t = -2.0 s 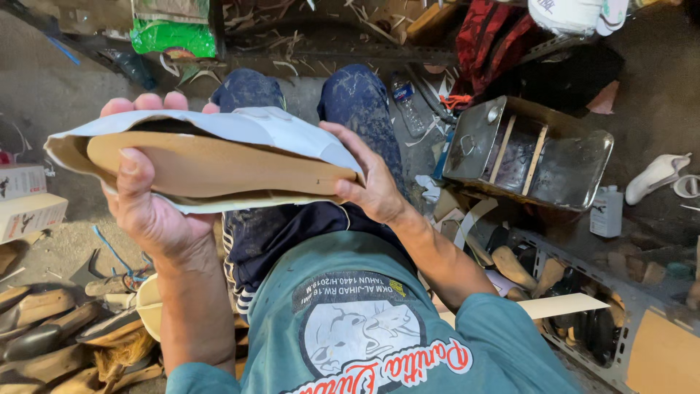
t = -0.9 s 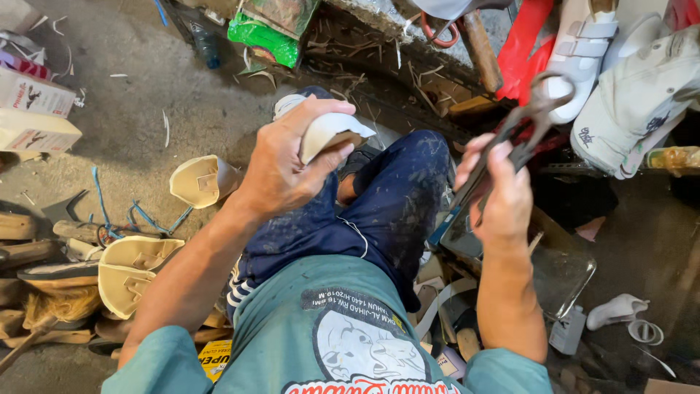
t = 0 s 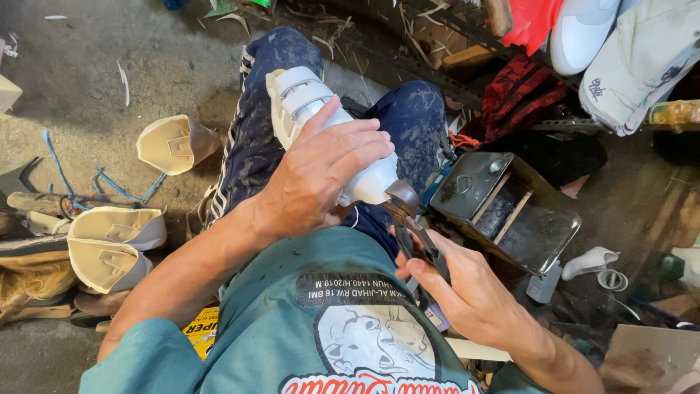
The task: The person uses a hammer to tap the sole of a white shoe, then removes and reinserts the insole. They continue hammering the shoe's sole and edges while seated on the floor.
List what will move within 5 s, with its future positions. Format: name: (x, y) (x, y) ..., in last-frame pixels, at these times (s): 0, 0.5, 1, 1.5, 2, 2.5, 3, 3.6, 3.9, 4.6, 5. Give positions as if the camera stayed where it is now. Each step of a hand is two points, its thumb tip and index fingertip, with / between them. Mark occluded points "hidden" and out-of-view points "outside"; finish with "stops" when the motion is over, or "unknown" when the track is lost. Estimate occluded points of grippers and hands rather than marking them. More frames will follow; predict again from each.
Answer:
white strap shoe on a last: (328, 131) (314, 110) (307, 111) (313, 108) (304, 69) (297, 67) (296, 88) (285, 88) (288, 105) (313, 153) (320, 142)
metal lasting pincers: (413, 230) (369, 173) (364, 184) (374, 186) (353, 138) (348, 139) (348, 162) (349, 163) (368, 178) hidden hidden
wooden-handled cobbler's hammer: (498, 14) (498, 14) (498, 14) (498, 14) (498, 14) (498, 14) (498, 14) (498, 14) (498, 14) (517, 8) (529, 4)
left hand: (358, 184)/(388, 149) (337, 161)/(340, 75) (315, 150)/(337, 87) (320, 145)/(342, 90) (300, 107)/(319, 34) (298, 104)/(309, 30) (302, 156)/(315, 61) (311, 106)/(317, 68) (314, 124)/(315, 82) (330, 242)/(339, 206) (362, 224)/(348, 179)
right hand: (414, 261)/(399, 245) (364, 205)/(350, 184) (356, 200)/(351, 194) (370, 219)/(367, 225) (354, 161)/(356, 139) (346, 158)/(352, 136) (347, 181)/(346, 166) (344, 176)/(335, 166) (372, 198)/(370, 200) outside/(496, 1) (515, 29)/(533, 11)

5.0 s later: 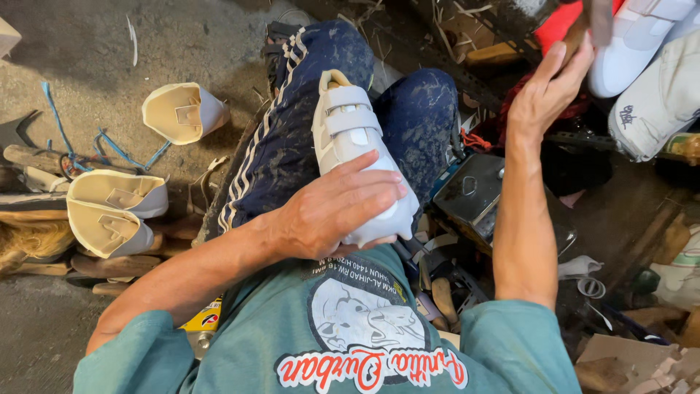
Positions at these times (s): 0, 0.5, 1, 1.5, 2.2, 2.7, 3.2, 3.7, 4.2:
white strap shoe on a last: (359, 153) (416, 134) (415, 126) (394, 130) (383, 138) (387, 117) stops
wooden-handled cobbler's hammer: (585, 27) (552, 83) (511, 57) (543, 91) (448, 110) (412, 209) stops
loose white shoe upper: outside outside outside outside outside outside outside (340, 78) (323, 114)
left hand: (391, 240)/(391, 202) (424, 114)/(426, 60) (422, 115)/(424, 58) (413, 89)/(421, 81) (393, 112)/(416, 75) (198, 118)/(192, 98) (238, 90)/(235, 64) (317, 140)/(333, 115) (265, 120)/(277, 127)
right hand: (563, 49)/(584, 32) (516, 104)/(509, 97) (473, 96)/(494, 104) (511, 112)/(499, 113) (422, 112)/(426, 116) (470, 171)/(472, 174) outside (393, 155)/(400, 150) (384, 171)/(365, 134)

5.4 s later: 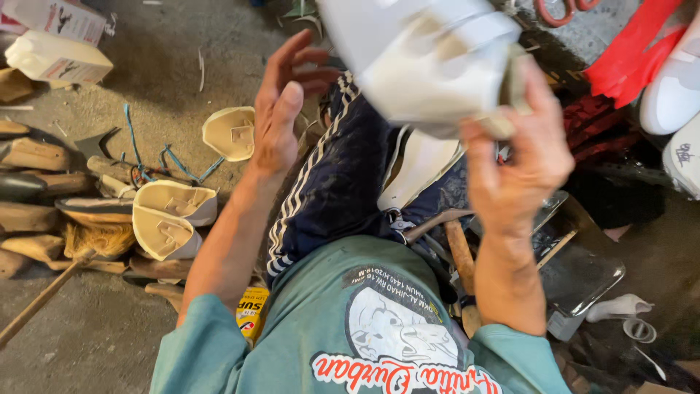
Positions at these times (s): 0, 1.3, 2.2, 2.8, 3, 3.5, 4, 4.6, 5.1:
white strap shoe on a last: (421, 166) (421, 166) (421, 166) (421, 166) (421, 166) (421, 166) (463, 180) (450, 133) (464, 140)
wooden-handled cobbler's hammer: (454, 241) (454, 241) (454, 241) (454, 241) (454, 241) (451, 231) (485, 231) (630, 57) (646, 114)
loose white shoe upper: (427, 60) (601, 13) (601, 13) (601, 13) (601, 13) (601, 13) (601, 13) (601, 13) hidden
loose white shoe upper: (232, 134) (354, 109) (367, 154) (367, 152) (332, 116) (245, 115) stops
left hand: (293, 87)/(304, 36) (364, 210)/(358, 177) (327, 173)/(338, 170) (314, 154)/(328, 127) (285, 146)/(298, 108) (282, 101)/(257, 68) (464, 165)/(473, 132) (386, 157)/(384, 125) (413, 159)/(415, 124)
right hand: (478, 119)/(477, 114) (397, 194)/(403, 184) (441, 211)/(407, 177) (431, 231)/(399, 209) (437, 212)/(432, 165) (454, 232)/(474, 229) (470, 244)/(481, 237) (607, 72)/(639, 43) (430, 250)/(436, 239)

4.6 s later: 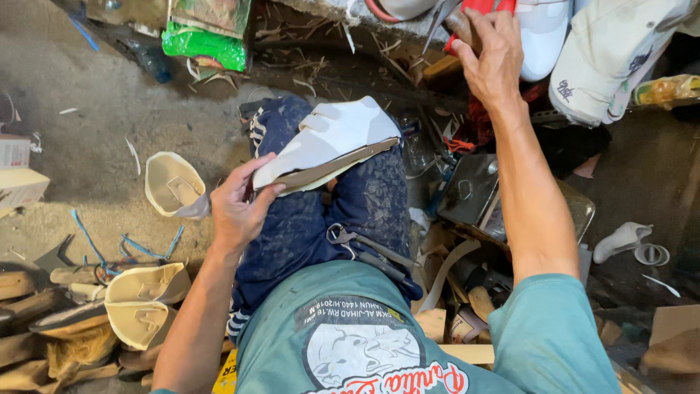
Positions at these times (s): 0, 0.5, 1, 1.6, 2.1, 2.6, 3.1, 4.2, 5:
white strap shoe on a last: (328, 144) (329, 150) (315, 157) (331, 146) (341, 145) (339, 150) (347, 152) (317, 183) (316, 164)
metal lasting pincers: (370, 250) (358, 244) (387, 214) (418, 186) (432, 192) (441, 197) (386, 192) (341, 244) (329, 209)
wooden-handled cobbler's hammer: (459, 24) (470, 73) stops
left hand: (282, 185)/(267, 157) (299, 180)/(287, 148) (285, 180)/(277, 151) (278, 175)/(274, 146) (285, 179)/(279, 152) (287, 184)/(280, 156) (295, 188)/(285, 160) (303, 210)/(303, 195) (300, 187)/(294, 166)
right hand: (456, 41)/(467, 9) (372, 253)/(375, 241) (374, 230)/(367, 227) (420, 204)/(388, 193) (423, 209)/(405, 212) (436, 198)/(416, 197) (376, 190)/(358, 181) (357, 263)/(348, 241) (346, 225)/(346, 209)

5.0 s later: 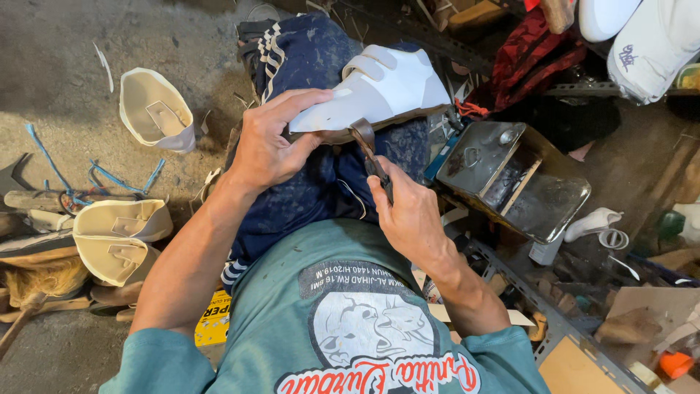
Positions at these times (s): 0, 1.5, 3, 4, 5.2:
white strap shoe on a last: (377, 95) (382, 86) (379, 80) (369, 109) (367, 84)
metal lasting pincers: (371, 155) (365, 148) (382, 122) (414, 153) (421, 126)
left hand: (331, 126)/(330, 99) (330, 120)/(332, 90) (334, 115)/(340, 72) (368, 138)/(394, 80) (387, 112)/(408, 58)
right hand: (376, 177)/(375, 159) (370, 163)/(366, 162) (384, 153)/(395, 116) (418, 177)/(422, 146) (425, 151)/(426, 141)

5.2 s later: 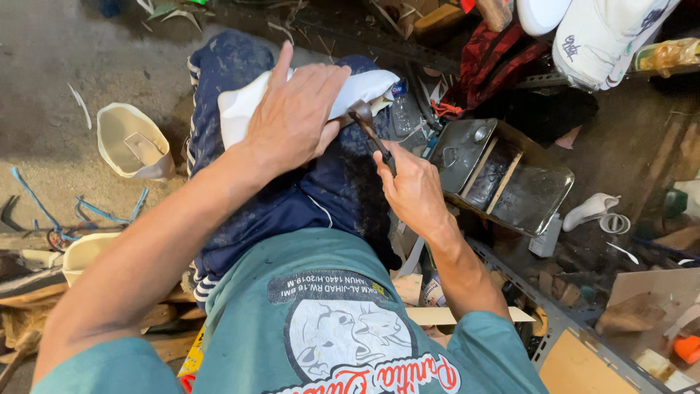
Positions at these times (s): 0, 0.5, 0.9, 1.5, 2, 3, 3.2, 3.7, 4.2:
white strap shoe on a last: (312, 101) (326, 99) (324, 97) (313, 115) (306, 115) (315, 116) (300, 123) (288, 128) (291, 127)
metal lasting pincers: (373, 136) (370, 126) (368, 128) (367, 155) (364, 155) (355, 133) (393, 154) (375, 149) (386, 146)
left hand: (337, 126)/(346, 72) (342, 113)/(344, 78) (334, 113)/(350, 76) (338, 138)/(359, 91) (356, 124)/(353, 94) (331, 124)/(355, 85) (339, 146)/(352, 107) (338, 144)/(347, 104) (342, 146)/(347, 102)
right hand: (380, 159)/(380, 150) (381, 158)/(377, 144) (379, 156)/(372, 139) (374, 176)/(376, 170) (370, 173)/(374, 167) (365, 162)/(367, 133) (393, 180)/(405, 145) (380, 180)/(386, 150) (390, 175)/(398, 141)

